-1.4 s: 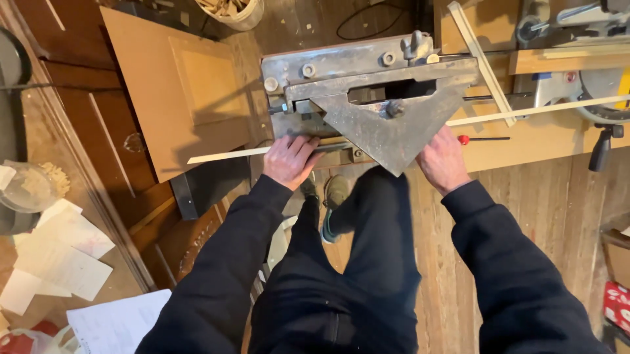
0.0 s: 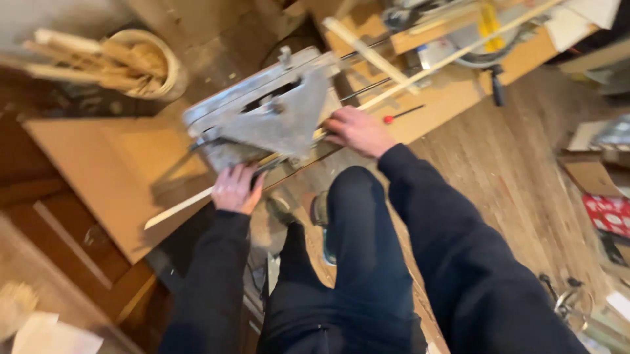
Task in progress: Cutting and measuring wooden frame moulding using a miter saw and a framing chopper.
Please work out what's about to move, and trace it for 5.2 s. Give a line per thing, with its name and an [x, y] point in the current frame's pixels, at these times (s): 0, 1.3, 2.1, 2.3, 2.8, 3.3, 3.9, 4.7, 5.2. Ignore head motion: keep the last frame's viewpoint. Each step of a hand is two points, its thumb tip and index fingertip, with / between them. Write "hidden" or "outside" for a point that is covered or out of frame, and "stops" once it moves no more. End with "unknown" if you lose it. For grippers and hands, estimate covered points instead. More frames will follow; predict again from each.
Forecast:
short mitred wooden moulding piece: [212, 192] [198, 198] [200, 196] [198, 196] [201, 198] [202, 199] [217, 198] stops
long wooden moulding strip: [443, 62] [456, 60] [539, 82] outside outside hidden hidden hidden hidden
triangular steel chopper blade head: [279, 120] [279, 120] [279, 120] [279, 120] [279, 120] [279, 120] [321, 120] [320, 135] [281, 126]
left hand: [261, 172]/[255, 164] [259, 177]/[252, 169] [256, 175]/[249, 165] [255, 174]/[248, 165] [258, 177]/[251, 169] [259, 175]/[252, 169] [265, 179]/[258, 168] [265, 184]/[258, 169] [259, 185]/[259, 165]
right hand: [328, 143]/[325, 127] [393, 84]/[398, 75] [531, 80]/[520, 76] outside outside outside [353, 102]/[352, 96] [349, 112]/[355, 108] [340, 99]/[344, 106]

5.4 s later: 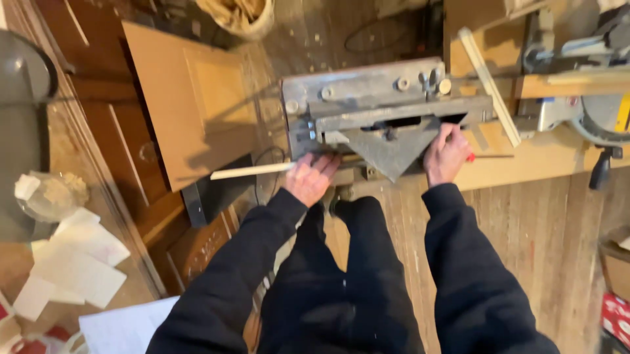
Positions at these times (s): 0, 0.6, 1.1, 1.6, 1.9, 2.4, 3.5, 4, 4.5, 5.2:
short mitred wooden moulding piece: [282, 167] [284, 157] [281, 156] [278, 149] [283, 158] stops
triangular steel chopper blade head: [391, 147] [418, 142] [394, 137] [389, 127] [411, 140] [409, 140] [409, 136] [395, 137] [394, 135] [411, 137]
right hand: [448, 119]/[443, 125] [469, 122]/[451, 115] [453, 111]/[445, 119] [452, 111]/[442, 118] [446, 121]/[439, 122] [436, 122]/[438, 119] [463, 120]/[451, 110] [445, 112]/[445, 117] [450, 108]/[442, 115] [472, 123]/[453, 111]

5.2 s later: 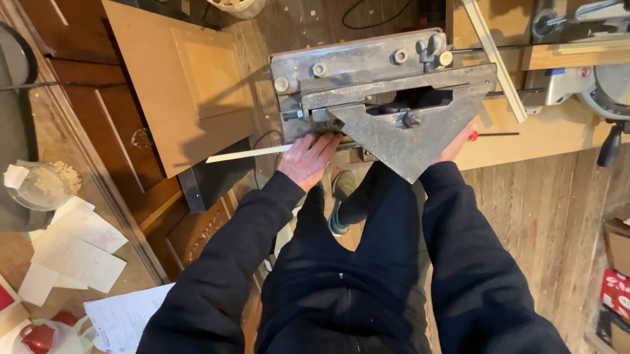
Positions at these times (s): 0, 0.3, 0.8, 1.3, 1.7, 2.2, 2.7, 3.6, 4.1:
short mitred wooden moulding piece: [280, 149] [280, 150] [278, 149] [279, 148] [280, 149] [279, 147] [276, 148] [280, 202] [273, 291]
short mitred wooden moulding piece: [495, 59] [495, 59] [495, 59] [495, 59] [495, 59] [495, 59] [495, 59] [495, 59] [453, 65]
triangular steel chopper blade head: [411, 133] [400, 132] [392, 128] [413, 133] [413, 134] [401, 132] [390, 125] [457, 138] [345, 166]
left hand: [324, 158]/[337, 135] [325, 157]/[338, 135] [324, 158]/[337, 138] [327, 158]/[339, 135] [324, 157]/[340, 135] [326, 156]/[339, 132] [324, 156]/[333, 133] [326, 216]/[344, 204] [274, 283]/[266, 274]
right hand: [473, 117]/[455, 105] [443, 105]/[442, 111] [455, 106]/[446, 112] [469, 115]/[451, 110] [469, 117]/[450, 111] [451, 109]/[451, 107] [452, 100]/[442, 106] [467, 110]/[463, 112] [468, 93]/[486, 88]

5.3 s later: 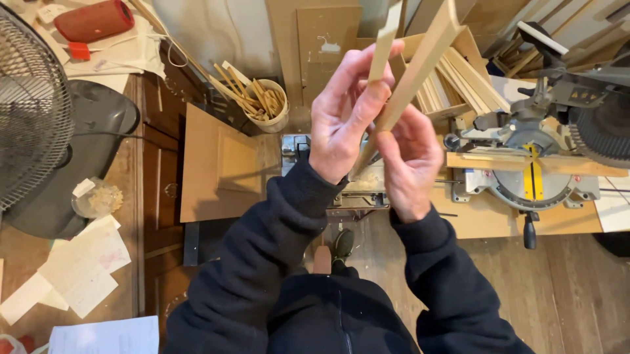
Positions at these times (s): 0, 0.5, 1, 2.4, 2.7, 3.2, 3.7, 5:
short mitred wooden moulding piece: [380, 59] [398, 83] [390, 100] [402, 248] [400, 239] [420, 183] [436, 187] [436, 187]
short mitred wooden moulding piece: [406, 90] [405, 98] [363, 97] [434, 253] [433, 242] [465, 257] [463, 253] [441, 248]
black rod with red knob: [443, 214] [443, 214] [443, 214] [443, 214] [438, 206] [467, 218] [473, 215] [488, 219]
left hand: [378, 92]/[385, 52] [393, 111]/[396, 82] [385, 110]/[400, 94] [394, 257]/[396, 257] [392, 250]/[393, 245] [408, 207]/[401, 196] [420, 237]/[420, 221] [476, 291]/[477, 273]
right hand: [381, 135]/[396, 101] [371, 143]/[387, 115] [367, 146]/[387, 120] [444, 234]/[446, 219] [442, 223]/[442, 210] [466, 233]/[470, 233] [471, 230]/[476, 229] [517, 285]/[522, 264]

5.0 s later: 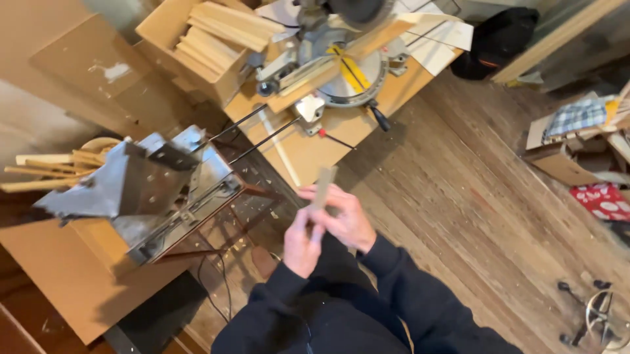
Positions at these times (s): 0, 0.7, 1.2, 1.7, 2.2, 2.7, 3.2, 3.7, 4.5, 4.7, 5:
long wooden moulding strip: hidden [410, 10] [459, 90] [533, 208] [266, 190] [276, 209] [307, 262] [297, 244] [242, 260] [234, 268] [233, 277]
short mitred wooden moulding piece: [321, 197] [259, 204] [303, 184] [264, 260] [118, 289] [236, 302] [331, 285] [327, 262] [228, 270] [222, 275] [224, 282]
left hand: [326, 227]/[318, 212] [288, 215]/[281, 208] [317, 210]/[313, 194] [269, 279]/[285, 246] [151, 310]/[151, 263] [216, 297]/[210, 292] [280, 293]/[278, 284] [167, 313]/[128, 274] [177, 287]/[175, 254] [174, 291]/[174, 273] [174, 305]/[178, 286]
right hand: [315, 212]/[311, 190] [438, 12]/[432, 3] unknown

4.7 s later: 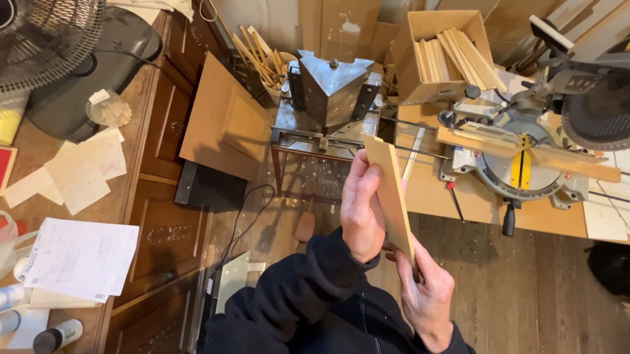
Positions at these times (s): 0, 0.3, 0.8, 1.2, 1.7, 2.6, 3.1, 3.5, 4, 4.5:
long wooden moulding strip: [396, 202] [395, 206] [386, 223] [393, 224] [397, 227] [396, 227] [395, 226] [397, 227] [402, 229] [403, 230]
short mitred wooden moulding piece: [382, 197] [385, 202] [377, 226] [381, 229] [383, 234] [380, 233] [378, 232] [380, 233] [385, 235] [388, 235]
left hand: [373, 169]/[384, 159] [371, 176]/[382, 169] [376, 211]/[397, 178] [378, 218]/[368, 163] [380, 220]/[382, 172] [372, 226]/[368, 175] [373, 224]/[373, 176] [371, 219]/[363, 166] [363, 196]/[390, 162] [371, 202]/[395, 172]
right hand: [400, 253]/[404, 230] [396, 257]/[404, 233] [389, 286]/[402, 260] [388, 286]/[404, 266] [386, 289]/[407, 269] [385, 289]/[404, 271] [384, 289]/[404, 272] [387, 288]/[404, 272] [387, 290]/[407, 272] [389, 293]/[410, 274]

